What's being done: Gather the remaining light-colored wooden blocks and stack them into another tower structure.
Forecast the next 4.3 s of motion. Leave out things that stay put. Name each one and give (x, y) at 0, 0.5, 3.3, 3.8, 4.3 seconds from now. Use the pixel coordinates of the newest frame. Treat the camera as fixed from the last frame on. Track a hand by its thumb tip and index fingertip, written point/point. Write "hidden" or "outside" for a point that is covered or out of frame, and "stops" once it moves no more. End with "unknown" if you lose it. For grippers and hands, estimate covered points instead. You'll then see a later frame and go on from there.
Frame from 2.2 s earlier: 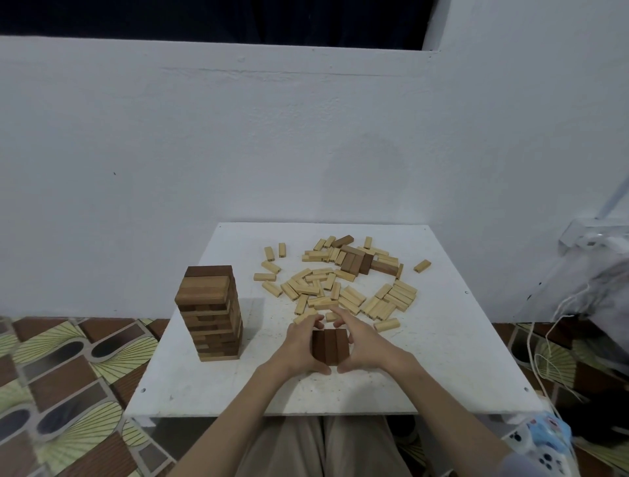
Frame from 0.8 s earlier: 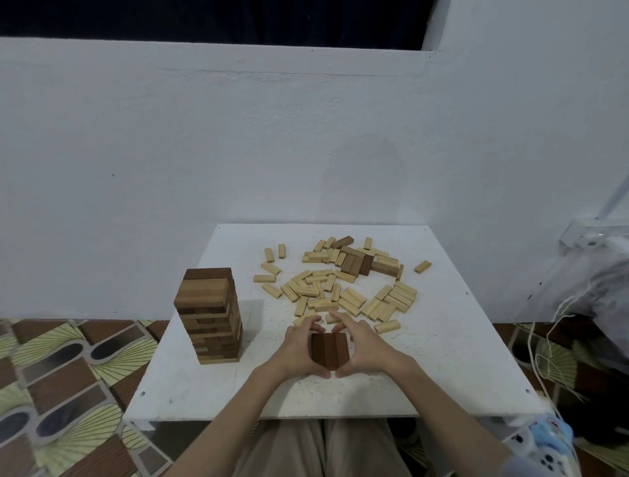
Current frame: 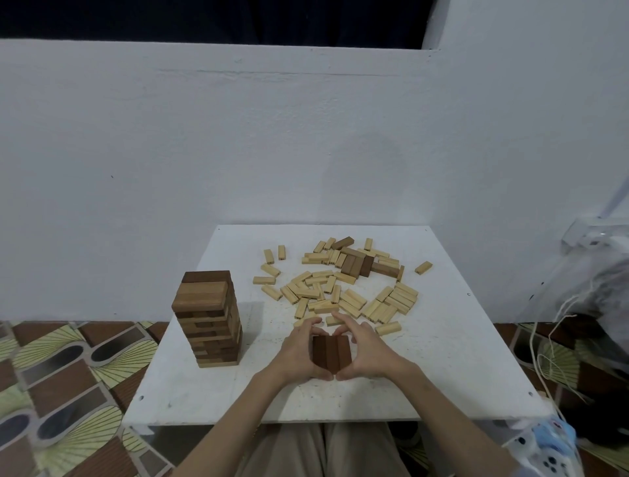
row of three dark wooden blocks: (331, 353) (339, 325) (190, 286) stops
left hand: (338, 379)/(323, 319) (343, 350)/(329, 288) (145, 277)/(181, 268) (154, 275)/(189, 267) (149, 269)/(165, 261)
right hand: (332, 376)/(331, 311) (340, 349)/(341, 278) (218, 295)/(237, 265) (188, 293)/(222, 259) (196, 285)/(230, 250)

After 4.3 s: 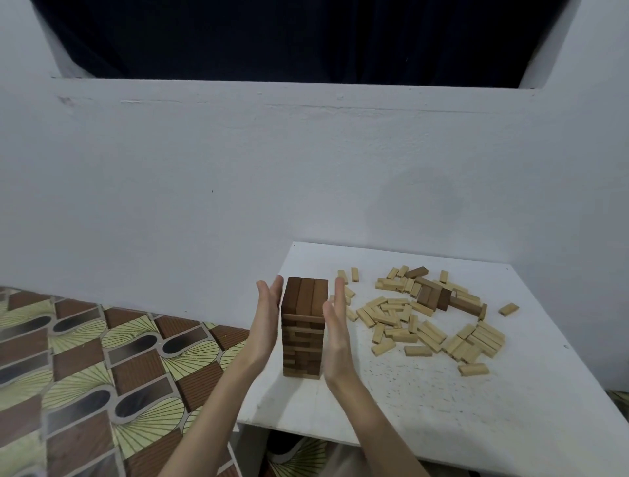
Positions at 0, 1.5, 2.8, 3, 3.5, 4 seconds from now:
left hand: (270, 277)/(274, 271) (306, 321)/(308, 256) (335, 293)/(320, 246) (354, 255)/(352, 239) (432, 301)/(433, 292) (427, 291)/(426, 288)
right hand: (317, 297)/(337, 268) (307, 325)/(309, 247) (321, 321)/(326, 238) (355, 306)/(356, 243) (452, 307)/(448, 288) (471, 311)/(462, 300)

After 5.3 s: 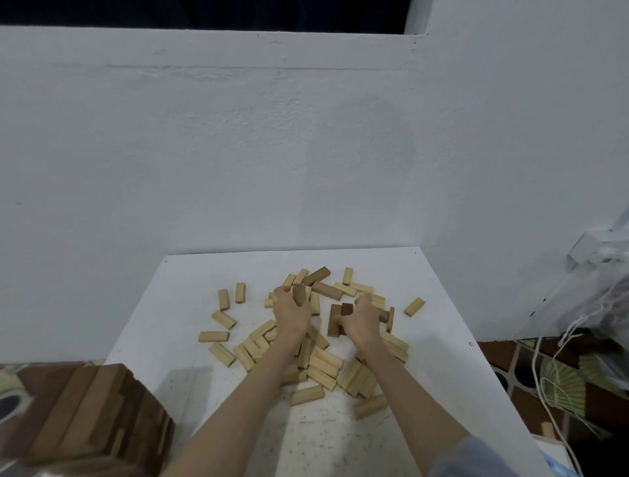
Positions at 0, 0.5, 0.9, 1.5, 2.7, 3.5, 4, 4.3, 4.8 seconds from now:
medium-brown wooden block: (299, 294) (258, 298) (257, 312) (265, 333) (292, 471) (294, 464) (297, 455) (300, 449) (299, 448)
medium-brown wooden block: (335, 321) (322, 330) (322, 330) (318, 324) (301, 445) (298, 444) (299, 432) stops
dark brown wooden block: (347, 315) (338, 331) hidden hidden hidden (303, 419) (298, 413) stops
left hand: (301, 297)/(289, 288) (263, 292)/(265, 289) (268, 314)/(260, 302) (273, 336)/(262, 309) outside/(292, 411) outside/(279, 407) (294, 471)/(276, 408) (286, 471)/(274, 414) (289, 463)/(272, 407)
right hand: (340, 319)/(354, 306) (335, 329)/(341, 318) (324, 307)/(325, 312) (319, 331)/(331, 343) (303, 409)/(312, 396) (313, 407)/(317, 403) (327, 418)/(324, 397) (328, 424)/(325, 404) (324, 431)/(320, 407)

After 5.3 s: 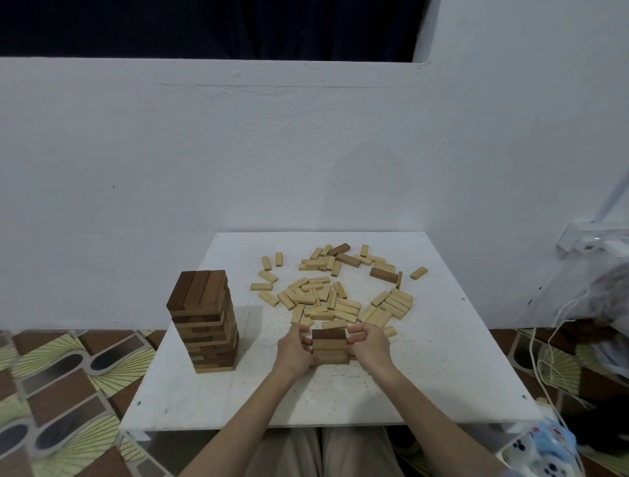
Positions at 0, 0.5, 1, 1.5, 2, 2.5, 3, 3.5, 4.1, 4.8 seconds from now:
medium-brown wooden block: (330, 356) (330, 357) (330, 356) (329, 356) (329, 356) (330, 345) (317, 287) (239, 270) (196, 289) (196, 292)
medium-brown wooden block: (329, 344) (329, 344) (329, 344) (329, 344) (329, 344) (329, 333) (316, 276) (237, 257) (196, 276) (196, 279)
dark brown wooden block: (329, 333) (328, 333) (328, 333) (328, 334) (328, 333) (329, 322) (316, 265) (236, 245) (196, 263) (197, 269)
left hand: (323, 361)/(308, 333) (318, 357)/(307, 332) (319, 356)/(308, 333) (315, 356)/(306, 334) (320, 355)/(308, 332) (320, 346)/(308, 323) (304, 287)/(293, 260) (222, 268)/(213, 240) (178, 293)/(172, 264) (178, 292)/(173, 266)
right hand: (350, 348)/(348, 332) (349, 348)/(347, 332) (349, 347)/(346, 332) (349, 348)/(345, 332) (348, 347)/(345, 333) (350, 340)/(346, 325) (335, 283)/(338, 265) (259, 262)/(263, 243) (218, 280)/(220, 261) (215, 284)/(220, 265)

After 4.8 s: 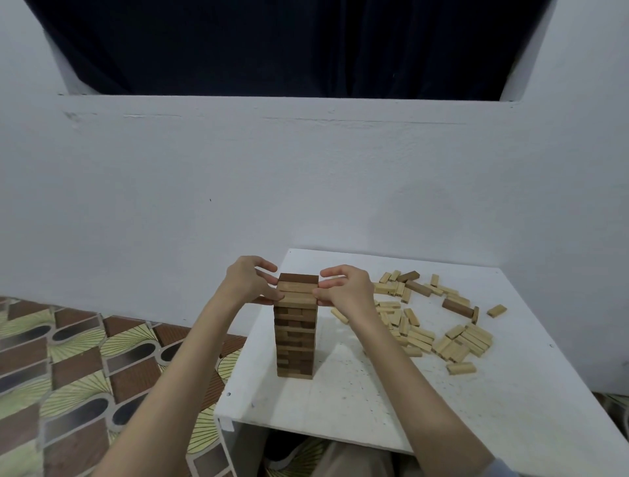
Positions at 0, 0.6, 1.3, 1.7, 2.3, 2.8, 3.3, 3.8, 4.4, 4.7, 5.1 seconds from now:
left hand: (283, 297)/(278, 273) (284, 275)/(273, 255) (285, 322)/(299, 255) (286, 318)/(300, 258) (289, 318)/(303, 260) (248, 250)/(264, 249) (258, 270)/(288, 263) (253, 272)/(282, 269) (253, 277)/(276, 271) stops
right hand: (315, 294)/(321, 277) (325, 273)/(327, 259) (301, 328)/(302, 251) (305, 322)/(306, 249) (304, 320)/(304, 250) (335, 259)/(340, 251) (317, 282)/(319, 274) (321, 287)/(322, 270) (318, 292)/(326, 272) (316, 289)/(318, 275) (317, 287)/(320, 274)

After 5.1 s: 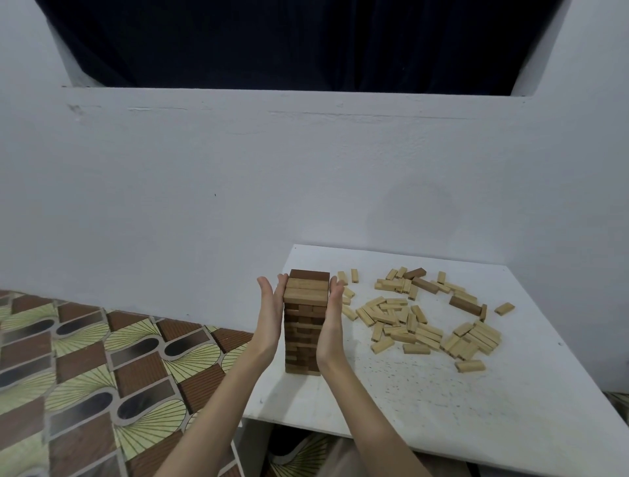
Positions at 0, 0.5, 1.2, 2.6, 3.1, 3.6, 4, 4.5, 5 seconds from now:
brown wooden block: (415, 273) (415, 273) (415, 273) (421, 271) (441, 277) (443, 326) (437, 341) (425, 378) (426, 382)
tan-brown wooden block: (426, 285) (426, 285) (426, 285) hidden (430, 268) (427, 318) (405, 337) (404, 358) (402, 371)
brown wooden block: (465, 306) (465, 306) (465, 306) (474, 292) (485, 305) (467, 353) (459, 384) (439, 380) (443, 374)
left hand: (264, 275)/(286, 272) (270, 248)/(283, 241) (422, 291)/(422, 284) (428, 279)/(411, 271) (437, 280)/(431, 273) (443, 331)/(431, 320) (409, 338)/(412, 343) (408, 354)/(400, 349) (412, 362)/(397, 355)
right hand: (331, 283)/(330, 270) (381, 261)/(360, 254) (458, 315)/(455, 306) (466, 291)/(471, 281) (468, 293)/(473, 297) (453, 318)/(453, 327) (443, 351)/(441, 356) (421, 376)/(437, 397) (428, 363)/(439, 370)

